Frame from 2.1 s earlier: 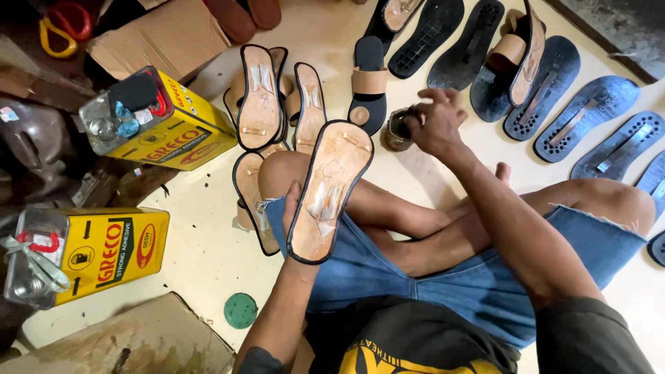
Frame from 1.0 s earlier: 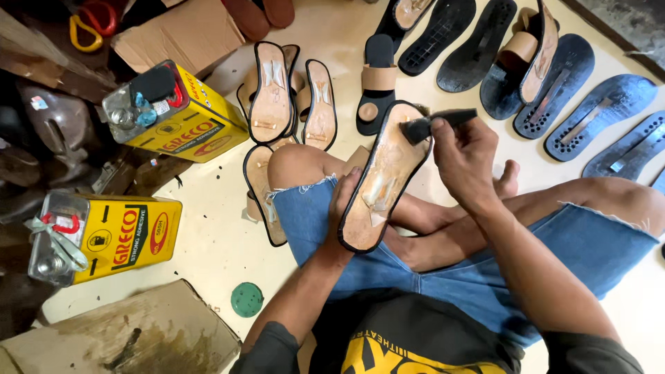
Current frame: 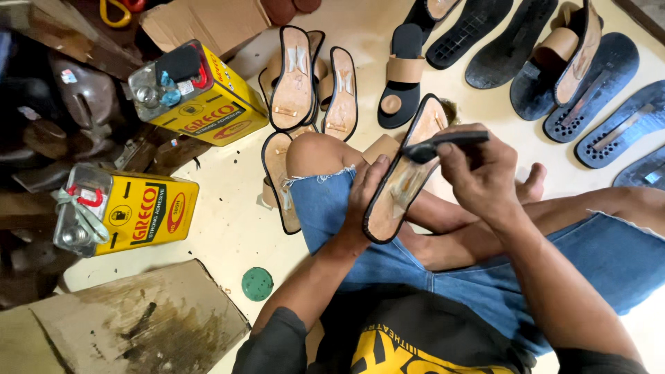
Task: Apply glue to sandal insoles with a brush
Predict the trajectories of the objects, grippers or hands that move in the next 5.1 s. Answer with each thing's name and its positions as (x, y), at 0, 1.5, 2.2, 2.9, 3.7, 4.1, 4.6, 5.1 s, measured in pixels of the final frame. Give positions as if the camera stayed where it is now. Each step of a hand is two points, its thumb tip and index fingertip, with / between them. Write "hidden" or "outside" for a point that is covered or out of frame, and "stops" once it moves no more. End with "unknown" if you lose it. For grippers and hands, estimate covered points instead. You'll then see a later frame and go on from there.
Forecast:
tan sandal insole with black trim and strap: (405, 169) (406, 140) (412, 145) (419, 140) (425, 162) (426, 149) (422, 187) (426, 190)
black glue brush: (445, 143) (431, 135) (402, 175) (413, 170) (426, 176) (455, 157) (410, 127) (431, 149)
left hand: (404, 195)/(384, 162) (396, 154)/(379, 141) (383, 146)/(392, 155) (389, 129)/(389, 131) (397, 149)/(395, 134) (399, 149)/(409, 139) (397, 178)/(398, 140) (390, 179)/(392, 139)
right hand: (441, 143)/(435, 137) (432, 131)/(430, 137) (390, 170)/(388, 164) (420, 163)/(418, 158) (426, 172)/(422, 167) (454, 152)/(450, 156) (405, 123)/(403, 115) (431, 140)/(415, 134)

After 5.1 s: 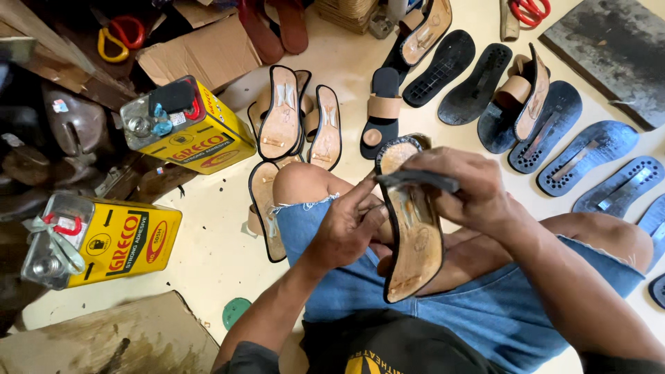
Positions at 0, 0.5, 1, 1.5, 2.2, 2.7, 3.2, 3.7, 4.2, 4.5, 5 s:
tan sandal insole with black trim and strap: (412, 218) (402, 225) (399, 225) (393, 217) (362, 144) (340, 162) (300, 175) (348, 173) (370, 191) (366, 189) (375, 192)
black glue brush: (418, 180) (409, 206) (429, 155) (410, 206) (404, 210) (395, 208) (440, 108) (440, 151) (440, 124) (407, 170) (416, 149)
left hand: (379, 207)/(380, 171) (383, 204)/(385, 168) (385, 199)/(388, 182) (374, 181)/(375, 173) (323, 169)/(315, 158) (310, 190)/(317, 171) (269, 202)/(286, 177) (308, 194)/(320, 175) (320, 218)/(345, 187) (327, 216)/(348, 185) (333, 218)/(353, 190)
right hand: (417, 172)/(403, 167) (418, 209)/(396, 195) (426, 156)/(417, 153) (406, 210)/(400, 197) (401, 205)/(392, 203) (392, 213)/(383, 214) (439, 110)/(445, 109) (437, 147)/(434, 145) (444, 119)/(438, 122) (406, 167)/(405, 164) (414, 147)/(409, 145)

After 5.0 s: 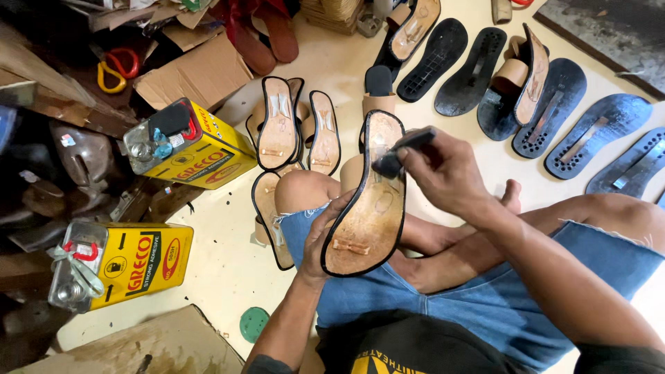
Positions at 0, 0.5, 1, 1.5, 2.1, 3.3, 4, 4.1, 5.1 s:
tan sandal insole with black trim and strap: (370, 195) (381, 200) (385, 185) (347, 197) (332, 183) (394, 177) (396, 182) (396, 184) (391, 216)
black glue brush: (403, 150) (418, 132) (380, 220) (429, 133) (419, 135) (380, 240) (400, 193) (383, 223) (384, 218)
left hand: (331, 225)/(348, 195) (336, 229)/(361, 196) (339, 213)/(363, 184) (315, 208)/(330, 188) (304, 208)/(317, 190) (382, 208)/(374, 169) (378, 187)/(390, 175) (377, 187)/(389, 177) (379, 199)/(392, 200)
right hand: (401, 148)/(396, 146) (414, 131)/(406, 128) (373, 218)/(368, 210) (428, 132)/(427, 126) (427, 132)/(423, 128) (381, 237)/(369, 239) (403, 193)/(399, 186) (377, 218)/(374, 213) (390, 209)/(371, 209)

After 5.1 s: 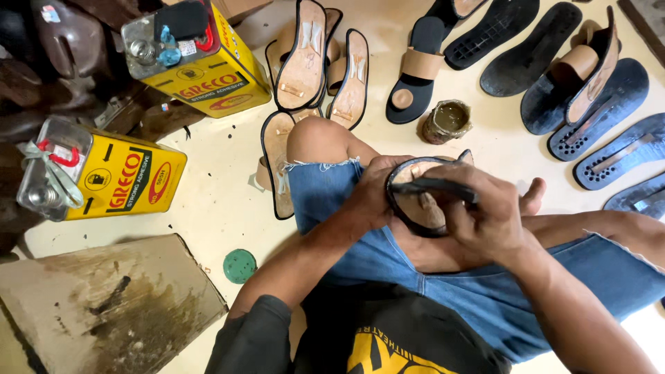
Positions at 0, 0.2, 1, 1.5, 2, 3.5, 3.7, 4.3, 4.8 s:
tan sandal insole with black trim and strap: (426, 187) (419, 180) (288, 161) (415, 156) (443, 162) (421, 206) (420, 204) (433, 191) (435, 178)
black glue brush: (432, 188) (420, 215) (468, 113) (495, 127) (482, 134) (428, 218) (418, 197) (503, 148) (467, 161)
left hand: (418, 166)/(430, 170) (385, 163)/(397, 167) (267, 174)/(271, 144) (372, 139)/(373, 114) (441, 157)/(432, 120) (429, 126)/(446, 126) (426, 123)/(443, 125) (436, 139)/(446, 124) (443, 166)/(445, 135)
right hand: (441, 180)/(421, 175) (421, 209)/(408, 212) (467, 121)/(469, 115) (498, 132)/(489, 126) (489, 126)/(480, 141) (445, 226)/(411, 211) (432, 237)/(416, 199) (504, 139)/(506, 135) (461, 151)/(472, 151)

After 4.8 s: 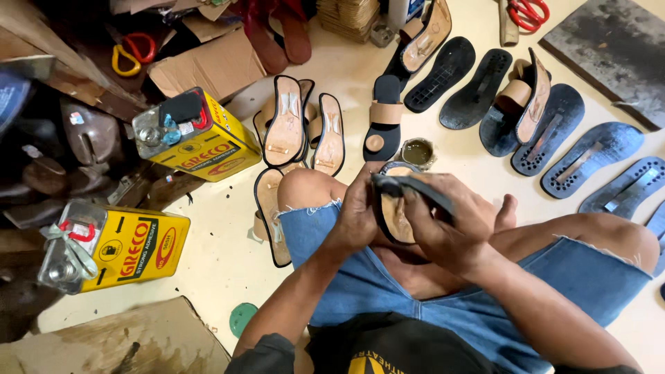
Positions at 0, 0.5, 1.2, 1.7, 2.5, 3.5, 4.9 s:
tan sandal insole with black trim and strap: (399, 208) (388, 179) (383, 178) (381, 171) (374, 171) (342, 203) (349, 204)
black glue brush: (412, 190) (410, 195) (405, 196) (389, 192) (404, 192) (409, 198) (424, 172)
left hand: (404, 197)/(400, 172) (367, 193)/(352, 164) (367, 187)/(350, 172) (382, 197)/(354, 188) (341, 177)/(338, 188) (335, 177)/(333, 180) (322, 192)/(322, 191)
right hand: (406, 183)/(413, 181) (409, 193)/(408, 191) (405, 191)/(401, 191) (384, 191)/(385, 182) (391, 191)/(393, 181) (401, 195)/(398, 188) (422, 171)/(417, 166)

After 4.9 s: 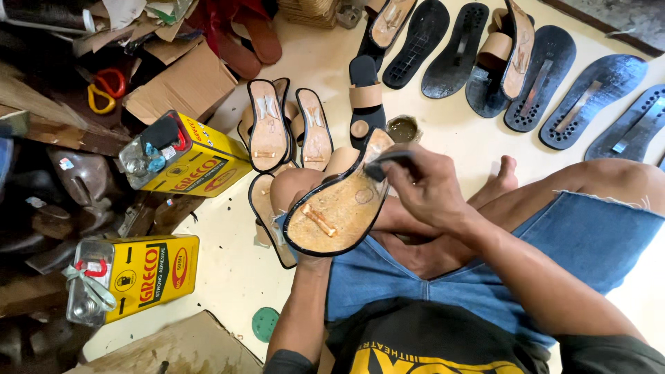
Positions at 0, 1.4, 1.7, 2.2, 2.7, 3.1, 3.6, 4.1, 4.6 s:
tan sandal insole with black trim and strap: (341, 199) (402, 145) (434, 120) (451, 102) (424, 19) (434, 13) (432, 10) (427, 4) (441, 6)
black glue brush: (387, 162) (450, 156) (478, 144) (503, 133) (474, 126) (466, 125) (462, 129) stops
left hand: (312, 193)/(311, 191) (365, 108)/(363, 105) (376, 137)/(386, 141) (409, 150)/(412, 130) (400, 61)/(399, 50) (419, 48)/(417, 45) (418, 48)/(423, 44) (404, 36)/(414, 41) (419, 45)/(425, 42)
right hand: (385, 161)/(379, 157) (458, 154)/(443, 157) (482, 146)/(467, 147) (510, 135)/(496, 127) (481, 125)/(469, 116) (477, 119)/(461, 118) (469, 124)/(457, 122) stops

